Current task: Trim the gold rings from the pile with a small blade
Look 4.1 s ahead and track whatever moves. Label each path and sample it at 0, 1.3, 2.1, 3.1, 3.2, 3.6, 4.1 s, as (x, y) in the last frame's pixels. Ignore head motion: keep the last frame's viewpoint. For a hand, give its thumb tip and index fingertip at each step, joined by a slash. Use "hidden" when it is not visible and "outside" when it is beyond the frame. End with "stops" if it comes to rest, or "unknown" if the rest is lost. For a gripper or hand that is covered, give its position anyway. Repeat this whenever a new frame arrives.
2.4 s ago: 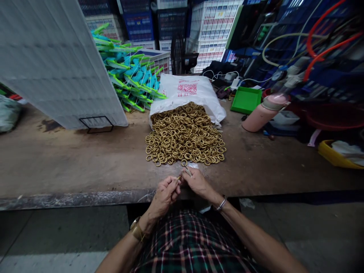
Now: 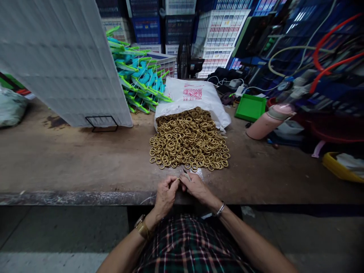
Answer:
small blade with white handle: (187, 175) (181, 183) (193, 168) (191, 172) (190, 172) (189, 172) (184, 181)
left hand: (180, 180)/(181, 185) (176, 180)/(176, 187) (173, 179)/(176, 180) (181, 178)/(181, 180) (182, 178)/(182, 182) (182, 178)/(181, 183) (179, 177)/(178, 183)
right hand: (180, 175)/(183, 186) (185, 188)/(179, 186) (197, 170)/(194, 168) (182, 174)/(186, 180) (182, 174)/(187, 180) (182, 174)/(185, 180) (187, 183)/(183, 186)

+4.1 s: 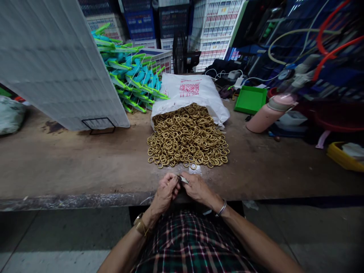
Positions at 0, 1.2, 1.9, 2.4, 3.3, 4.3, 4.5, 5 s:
small blade with white handle: (183, 180) (195, 165) (193, 173) (188, 178) (186, 175) (181, 180) (189, 169) (189, 163)
handful of gold rings: hidden (173, 192) (172, 188) (173, 192) hidden hidden hidden (166, 193)
gold ring: hidden hidden (185, 174) (180, 180) (178, 180) (176, 182) (178, 183) hidden
left hand: (177, 177)/(177, 182) (178, 181)/(179, 181) (175, 176)/(175, 177) (178, 178)/(178, 183) (177, 180)/(178, 186) (177, 184)/(177, 191) (177, 184)/(177, 191) (171, 180)/(173, 182)
right hand: (186, 182)/(182, 185) (197, 166)/(197, 165) (187, 172)/(186, 173) (182, 177)/(180, 179) (179, 177)/(180, 181) (186, 183)/(183, 181) (192, 171)/(190, 169) (191, 164)/(190, 163)

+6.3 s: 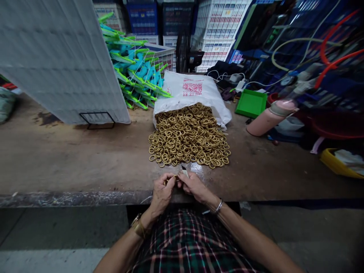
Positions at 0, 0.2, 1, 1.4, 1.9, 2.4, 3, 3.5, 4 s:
small blade with white handle: (185, 172) (185, 170) (184, 173) (179, 179) (179, 180) (184, 163) (185, 160) (187, 167) (188, 167)
handful of gold rings: hidden hidden hidden hidden hidden (165, 192) (153, 187) (107, 183) (111, 181)
gold ring: (176, 177) (176, 177) (175, 178) (174, 178) (175, 179) (168, 183) hidden hidden hidden
left hand: (176, 177)/(178, 180) (177, 177)/(177, 180) (175, 178)/(174, 183) (173, 177)/(173, 183) (173, 178)/(173, 185) (168, 177)/(170, 184) (155, 173)/(157, 176) (112, 175)/(112, 181) (115, 176)/(116, 179)
right hand: (178, 172)/(178, 181) (177, 173)/(179, 180) (177, 174)/(176, 179) (182, 183)/(178, 185) (182, 185)/(177, 183) (184, 165)/(183, 159) (186, 161)/(184, 159) (186, 170)/(182, 163) (186, 168)/(184, 164)

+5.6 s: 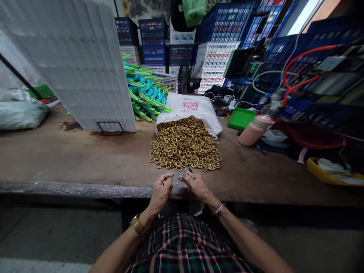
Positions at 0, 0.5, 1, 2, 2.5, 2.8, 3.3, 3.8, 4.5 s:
small blade with white handle: (191, 174) (185, 177) (187, 175) (180, 182) (187, 167) (184, 165) (191, 164) (186, 169) (183, 172)
gold ring: hidden hidden hidden hidden hidden hidden (184, 171) (177, 171) (177, 175)
right hand: (183, 174)/(183, 181) (178, 178)/(180, 184) (182, 173)/(184, 180) (184, 185)/(179, 184) (188, 169)/(186, 163) (187, 166)/(184, 163) (184, 165)/(184, 166) (178, 171)/(179, 172) (177, 171)/(179, 177)

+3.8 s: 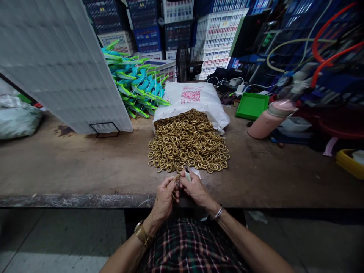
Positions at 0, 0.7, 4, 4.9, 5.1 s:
small blade with white handle: (188, 174) (185, 177) (180, 177) (187, 176) (188, 176)

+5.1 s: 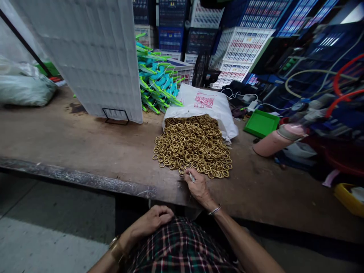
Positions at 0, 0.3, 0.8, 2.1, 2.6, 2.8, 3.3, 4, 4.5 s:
small blade with white handle: (191, 176) (190, 178) (186, 179) (179, 187) (178, 186) (177, 186) (182, 170) (194, 170) (191, 171)
gold ring: (183, 172) (178, 178) (177, 181) (176, 184) (175, 184) (174, 184) (171, 187) hidden hidden
left hand: (174, 213)/(175, 219) (174, 180)/(172, 177) (177, 184)/(177, 186) (177, 183)/(177, 189) (177, 182)/(176, 189) (176, 183)/(175, 190) (170, 182)/(171, 187) (180, 176)/(178, 176) (188, 183)/(187, 174)
right hand: (185, 174)/(183, 174) (181, 177)/(180, 179) (179, 177)/(179, 181) (183, 191)/(177, 190) (183, 191)/(177, 190) (183, 189)/(178, 186) (183, 172)/(184, 169) (187, 171)/(187, 173) (184, 175)/(185, 175)

